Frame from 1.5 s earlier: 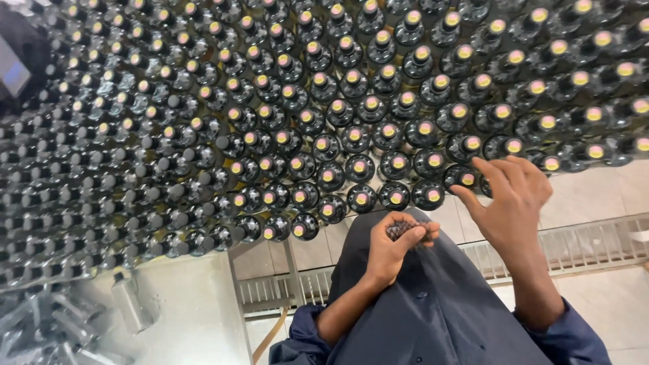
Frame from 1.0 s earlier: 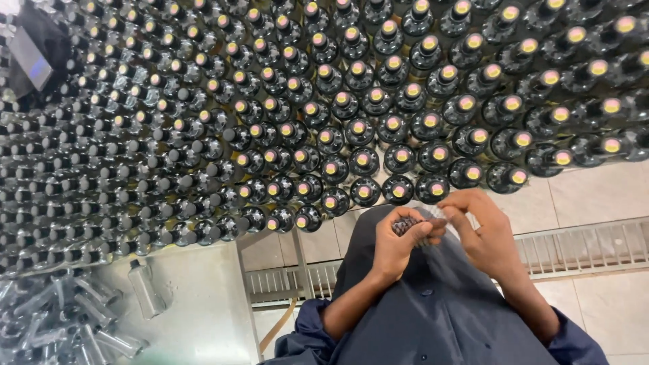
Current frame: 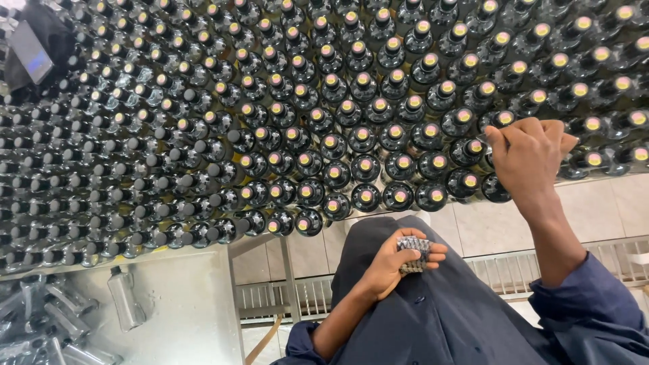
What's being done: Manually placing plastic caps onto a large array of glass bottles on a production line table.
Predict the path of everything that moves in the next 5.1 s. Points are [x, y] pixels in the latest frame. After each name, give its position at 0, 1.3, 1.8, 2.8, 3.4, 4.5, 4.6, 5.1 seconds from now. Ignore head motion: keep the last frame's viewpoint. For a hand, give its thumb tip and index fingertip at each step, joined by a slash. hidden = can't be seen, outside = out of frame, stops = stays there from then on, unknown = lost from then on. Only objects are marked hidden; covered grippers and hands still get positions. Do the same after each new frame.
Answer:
bundle of clear printed plastic cap sleeves: [413, 252] [407, 250] [407, 250] [408, 250] [401, 236] [442, 219] [445, 226] [514, 220]
clear plastic cap sleeve: hidden hidden hidden hidden hidden [488, 219] [520, 224] outside
left hand: [422, 249]/[423, 239] [416, 246]/[417, 236] [415, 244]/[417, 235] [418, 245]/[419, 237] [409, 227]/[404, 222] [467, 225]/[459, 222] [472, 230]/[463, 227] [545, 224]/[534, 221]
right hand: [488, 129]/[501, 146] [492, 126]/[503, 140] [466, 148]/[483, 140] [461, 156]/[477, 136] [465, 155]/[480, 144] [508, 221]/[500, 219] [542, 224]/[529, 226] outside

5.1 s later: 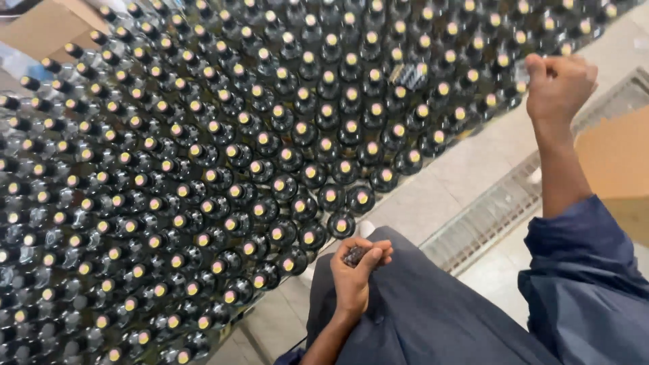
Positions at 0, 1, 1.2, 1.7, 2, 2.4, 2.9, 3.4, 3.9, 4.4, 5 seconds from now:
bundle of clear printed plastic cap sleeves: [356, 255] [376, 242] [377, 242] [371, 245] [367, 248] [362, 251] [360, 253] [335, 270] [282, 297] [258, 336] [237, 357]
clear plastic cap sleeve: [521, 73] [508, 64] [507, 63] [501, 66] [498, 65] hidden hidden hidden hidden hidden hidden
left hand: [378, 248]/[372, 247] [397, 229]/[389, 230] [398, 229]/[391, 230] [392, 232]/[384, 233] [385, 235]/[378, 235] [381, 235]/[375, 238] [377, 239]/[371, 243] [351, 257]/[345, 259] [298, 289]/[297, 287] [272, 330]/[273, 322] [251, 346]/[255, 342]
right hand: [530, 56]/[534, 71] [492, 57]/[507, 56] [485, 66]/[504, 57] [481, 69]/[504, 58] [481, 69]/[507, 65] [475, 84]/[487, 73] [377, 236]/[376, 242] [344, 246]/[348, 251] [287, 293]/[289, 292] [258, 334]/[262, 328] [276, 233]/[289, 235]

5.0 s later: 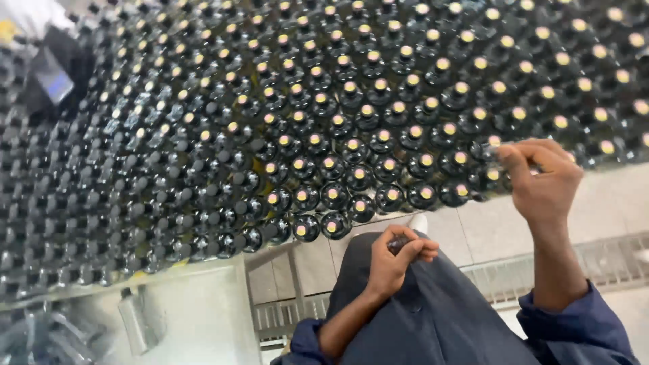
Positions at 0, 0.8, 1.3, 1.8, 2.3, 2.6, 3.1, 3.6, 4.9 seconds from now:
bundle of clear printed plastic cap sleeves: [399, 244] [399, 241] [400, 240] [397, 240] [392, 242] [385, 246] [391, 256] [459, 253] outside
clear plastic cap sleeve: [492, 153] [439, 156] [428, 159] [429, 161] [426, 160] [424, 159] hidden hidden hidden
left hand: [422, 240]/[419, 239] [420, 234]/[415, 233] [421, 234]/[418, 236] [419, 234]/[416, 236] [414, 238]/[409, 239] [405, 244]/[400, 244] [413, 254]/[407, 255] [484, 253]/[473, 251] outside
right hand: [503, 145]/[505, 154] [436, 143]/[445, 149] [423, 156]/[432, 153] [422, 166]/[429, 155] [417, 163]/[434, 162] [413, 164]/[434, 164] [412, 163]/[427, 164] [416, 161]/[424, 164] outside

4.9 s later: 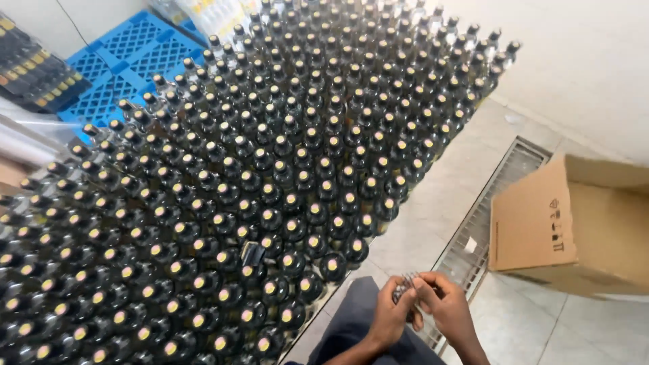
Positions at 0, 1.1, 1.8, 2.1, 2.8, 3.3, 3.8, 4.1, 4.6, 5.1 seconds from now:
bundle of clear printed plastic cap sleeves: [403, 291] [441, 211] [461, 210] [462, 214] [460, 216] [450, 211] [432, 211] [411, 214] [403, 230] [421, 219]
clear plastic cap sleeve: [412, 279] [459, 79] [455, 82] [448, 85] [449, 82] hidden hidden hidden hidden hidden
clear plastic cap sleeve: hidden hidden hidden hidden hidden hidden [430, 194] [409, 194] [390, 43] [361, 58]
left hand: [415, 285]/[413, 288] [449, 194]/[446, 204] [468, 194]/[467, 204] [467, 198]/[466, 209] [465, 202]/[462, 211] [451, 197]/[450, 206] [441, 195]/[433, 202] [419, 196]/[417, 202] [407, 209]/[410, 217] [418, 201]/[423, 205]
right hand: [418, 280]/[415, 282] [464, 70]/[468, 80] [446, 81]/[453, 80] [443, 91]/[451, 82] [441, 91]/[451, 76] [459, 118]/[457, 114] [436, 189]/[438, 196] [415, 194]/[418, 199] [389, 34]/[398, 43] [353, 49]/[372, 57]

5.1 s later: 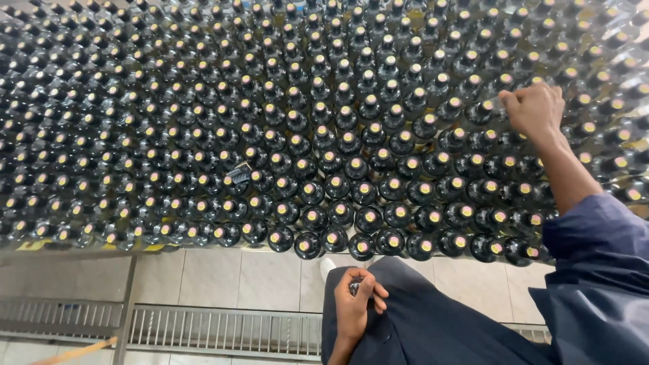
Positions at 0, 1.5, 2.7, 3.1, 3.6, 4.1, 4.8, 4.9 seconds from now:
bundle of clear printed plastic cap sleeves: [357, 288] [372, 286] [364, 283] [361, 284] [373, 294] [379, 280] [346, 278] [327, 280]
clear plastic cap sleeve: [500, 105] [486, 107] [488, 105] [486, 106] hidden hidden hidden hidden
left hand: [371, 274]/[375, 281] [386, 272]/[387, 277] [380, 269]/[381, 275] [376, 270]/[375, 276] [378, 282]/[376, 272] [394, 275]/[390, 267] [363, 272]/[357, 271] [343, 273]/[340, 269]
right hand: [502, 89]/[513, 113] [482, 109]/[487, 102] [477, 112]/[486, 94] [475, 111]/[481, 96] [497, 120]/[518, 88] [400, 271]/[393, 256] [365, 263]/[362, 266] [344, 264]/[342, 267]

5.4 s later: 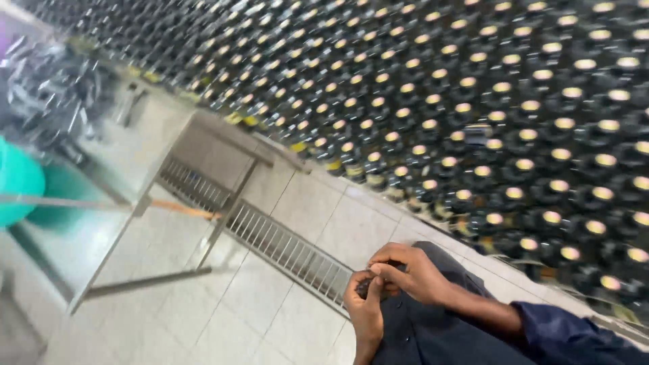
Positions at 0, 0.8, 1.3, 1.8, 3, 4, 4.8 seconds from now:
bundle of clear printed plastic cap sleeves: [364, 288] [256, 197] [220, 179] [224, 149] [247, 158] [253, 163] [212, 143]
clear plastic cap sleeve: hidden hidden [211, 128] [410, 179] [434, 176] [393, 151] hidden
left hand: [377, 277]/[378, 278] [267, 188]/[269, 192] [231, 169]/[231, 171] [236, 152]/[238, 156] [259, 160]/[262, 165] [260, 160]/[266, 161] [224, 139]/[228, 144]
right hand: [377, 269]/[367, 262] [254, 161]/[255, 165] [234, 133]/[237, 140] [438, 185]/[430, 195] [441, 177]/[462, 191] [335, 155]/[347, 154] [223, 135]/[227, 135]

